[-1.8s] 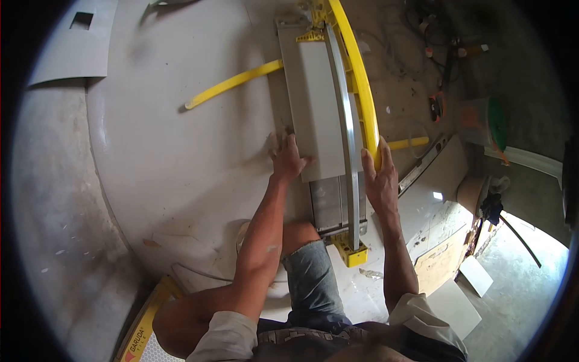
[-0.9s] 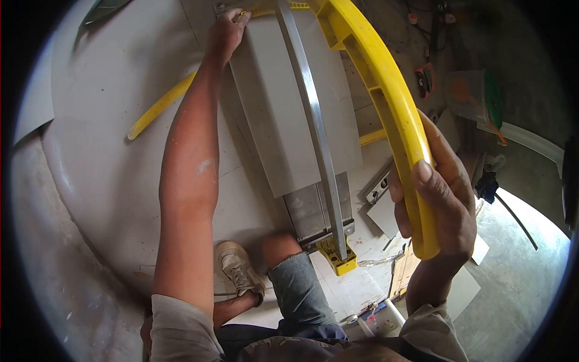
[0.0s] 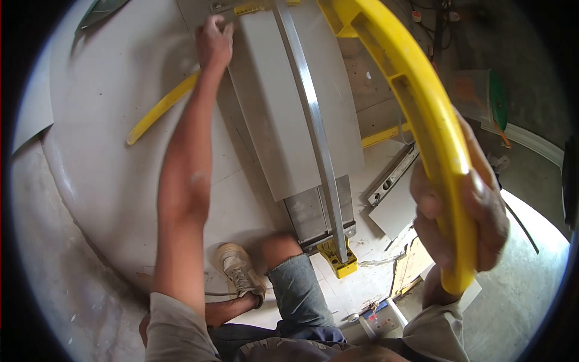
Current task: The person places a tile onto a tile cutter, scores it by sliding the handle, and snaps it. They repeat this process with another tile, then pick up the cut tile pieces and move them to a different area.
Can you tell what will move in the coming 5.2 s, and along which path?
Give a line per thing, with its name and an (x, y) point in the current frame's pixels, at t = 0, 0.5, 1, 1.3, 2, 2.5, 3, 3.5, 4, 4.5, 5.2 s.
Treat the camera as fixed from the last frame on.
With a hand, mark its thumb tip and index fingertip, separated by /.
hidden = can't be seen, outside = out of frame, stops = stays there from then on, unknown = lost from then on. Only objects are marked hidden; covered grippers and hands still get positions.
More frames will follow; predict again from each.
tile cutter with yellow lever handle: (418, 91) (373, 82) (354, 71) (377, 111) (360, 84) (360, 84) (360, 84) (414, 124) (436, 135) (424, 191) (424, 191)
long gray tile strip: (273, 104) (273, 104) (269, 103) (268, 108) (247, 108) (221, 112) (222, 122) stops
gray tile offcut: hidden hidden hidden (348, 175) (332, 109) (357, 97) (357, 90) (359, 162) (422, 179) (420, 169) (422, 200)
left hand: (232, 28)/(221, 23) (268, 167)/(248, 156) (275, 171)/(266, 165) (269, 172)/(262, 168) (240, 181)/(233, 177) (203, 185)/(194, 182) (370, 210)/(380, 174) (454, 224)/(444, 197) (422, 262)/(404, 212) (165, 220)/(156, 212) (174, 148)/(170, 144)
right hand: (476, 151)/(430, 103) (409, 197)/(401, 133) (375, 213)/(391, 138) (383, 219)/(392, 130) (322, 149)/(356, 125) (358, 127)/(359, 134) (358, 143)/(356, 144) (396, 203)/(385, 205) (421, 216)/(407, 215) (407, 207)/(405, 204) (437, 214)/(434, 201)

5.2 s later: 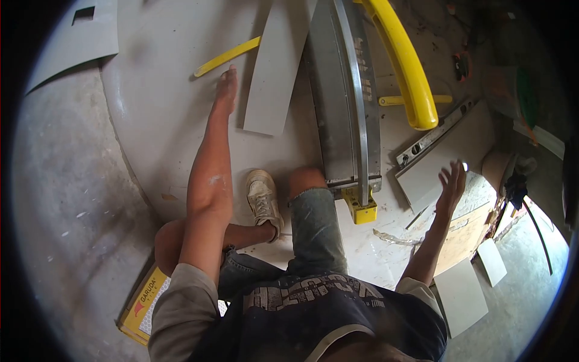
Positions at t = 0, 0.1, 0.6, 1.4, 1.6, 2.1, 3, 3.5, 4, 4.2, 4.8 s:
tile cutter with yellow lever handle: (396, 45) (396, 45) (386, 29) (387, 15) (388, 13) outside outside outside outside outside (433, 28)
long gray tile strip: (275, 65) (275, 65) (275, 65) (281, 58) (279, 57) (242, 50) (240, 33) (250, 25) (260, 18) (264, 15) (287, 4)
left hand: (236, 67)/(231, 71) (234, 68)/(225, 69) (142, 75)/(134, 68) (256, 132)/(265, 133) (250, 129)/(260, 129) (197, 109)/(205, 112) (165, 64)/(177, 68) unknown
right hand: (457, 166)/(456, 160) (455, 153)/(456, 143) (353, 162)/(372, 144) (355, 143)/(366, 144) (354, 144)/(368, 141) (436, 57)/(406, 40) (393, 48)/(413, 15) (406, 26)/outside (397, 8)/outside (404, 17)/outside outside

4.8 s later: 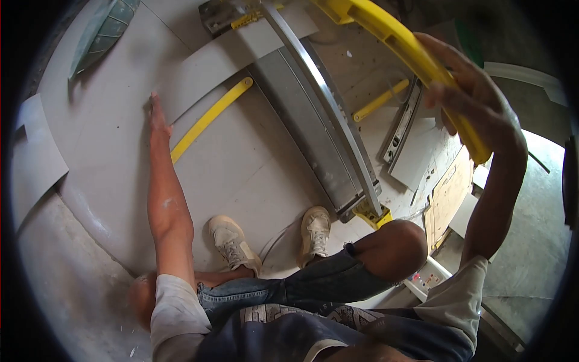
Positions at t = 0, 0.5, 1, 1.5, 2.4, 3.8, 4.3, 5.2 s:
tile cutter with yellow lever handle: (407, 50) (397, 37) (397, 37) (397, 37) (397, 37) (347, 39) (358, 72) (345, 55)
long gray tile strip: (231, 54) (229, 56) (227, 62) (231, 60) (229, 58) (215, 62) stops
left hand: (154, 90)/(154, 102) (146, 89)/(154, 94) (141, 92)/(147, 102) (145, 90)/(151, 101) (153, 100)/(151, 104) (313, 124)/(272, 96) (312, 124)/(272, 96) (142, 102)/(137, 110)
right hand: (438, 85)/(423, 42) (333, 79)/(330, 68) (291, 57)/(299, 38) (287, 56)/(295, 35) (314, 42)/(313, 34) (435, 115)/(426, 63) (444, 196)/(445, 145) (351, 112)/(318, 54)

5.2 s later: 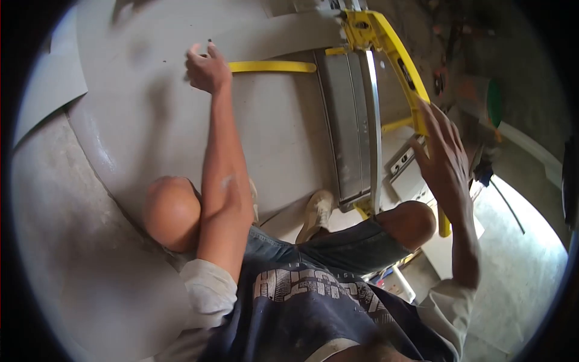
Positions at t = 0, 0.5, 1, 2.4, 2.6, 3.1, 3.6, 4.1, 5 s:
tile cutter with yellow lever handle: (412, 91) (423, 106) (423, 106) (423, 106) (423, 106) (420, 106) (415, 100) (403, 89) (420, 115)
long gray tile strip: (280, 36) (279, 33) (276, 33) (289, 32) (288, 32) (284, 33) (297, 33) (299, 32) (290, 38)
yellow swing-out support arm: (270, 66) (254, 66) (250, 71) (286, 60) (292, 61) stops
left hand: (212, 47)/(200, 52) (221, 41)/(206, 48) (214, 38)/(203, 48) (273, 39)/(257, 24) (274, 47)/(255, 30) (224, 38)/(205, 34) (304, 48)/(297, 18) (317, 47)/(310, 20) (319, 46)/(312, 18)
right hand: (415, 139)/(416, 99) (298, 82)/(288, 65) (298, 81)/(286, 67) (311, 81)/(311, 70) (345, 74)/(348, 58) (428, 160)/(440, 141) (424, 168)/(439, 145) (431, 182)/(439, 155) (439, 196)/(448, 172)

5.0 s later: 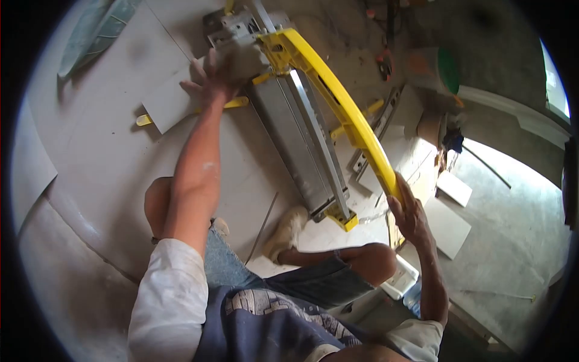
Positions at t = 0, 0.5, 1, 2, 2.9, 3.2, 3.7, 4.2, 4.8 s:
tile cutter with yellow lever handle: (356, 122) (355, 121) (347, 125) (347, 131) (345, 129) (343, 126) (341, 126) stops
left hand: (244, 79)/(231, 53) (263, 95)/(260, 85) (266, 88)/(260, 88) (268, 88)/(268, 91) stops
right hand: (391, 201)/(397, 174) (390, 200)/(397, 176) (378, 198)/(384, 176) (376, 204)/(382, 185) (370, 202)/(377, 182) (368, 201)/(376, 183) (365, 200)/(373, 183) (365, 201)/(372, 183) (360, 201)/(367, 184)

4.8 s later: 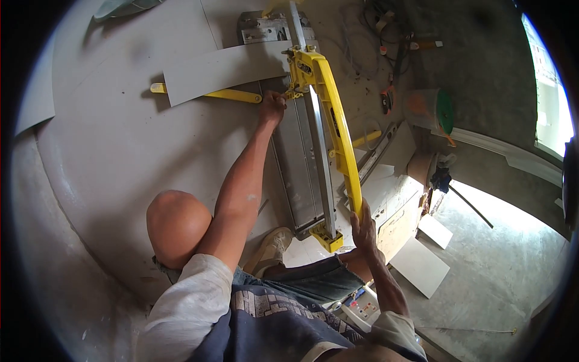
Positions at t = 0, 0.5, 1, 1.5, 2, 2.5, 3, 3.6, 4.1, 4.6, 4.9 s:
tile cutter with yellow lever handle: (341, 140) (336, 137) (334, 140) (330, 133) (327, 129) (328, 126) (328, 120) (324, 82) (341, 85) (354, 97) (352, 97)
left hand: (283, 96)/(279, 98) (283, 95)/(278, 96) (278, 82)/(270, 78) (249, 86)/(249, 49) (249, 83)/(250, 49) (249, 84)/(251, 51) (248, 87)/(251, 55) (247, 87)/(249, 55) (250, 81)/(254, 49) (275, 54)/(259, 46) (270, 51)/(263, 41)
right hand: (354, 213)/(362, 198) (347, 212)/(356, 197) (345, 212)/(353, 197) (345, 212)/(354, 197) (344, 212)/(352, 198) (344, 209)/(351, 195) (345, 207)/(352, 192) (338, 168)/(346, 152) (360, 159)/(367, 142) (368, 157)/(375, 141) (368, 158)/(374, 142)

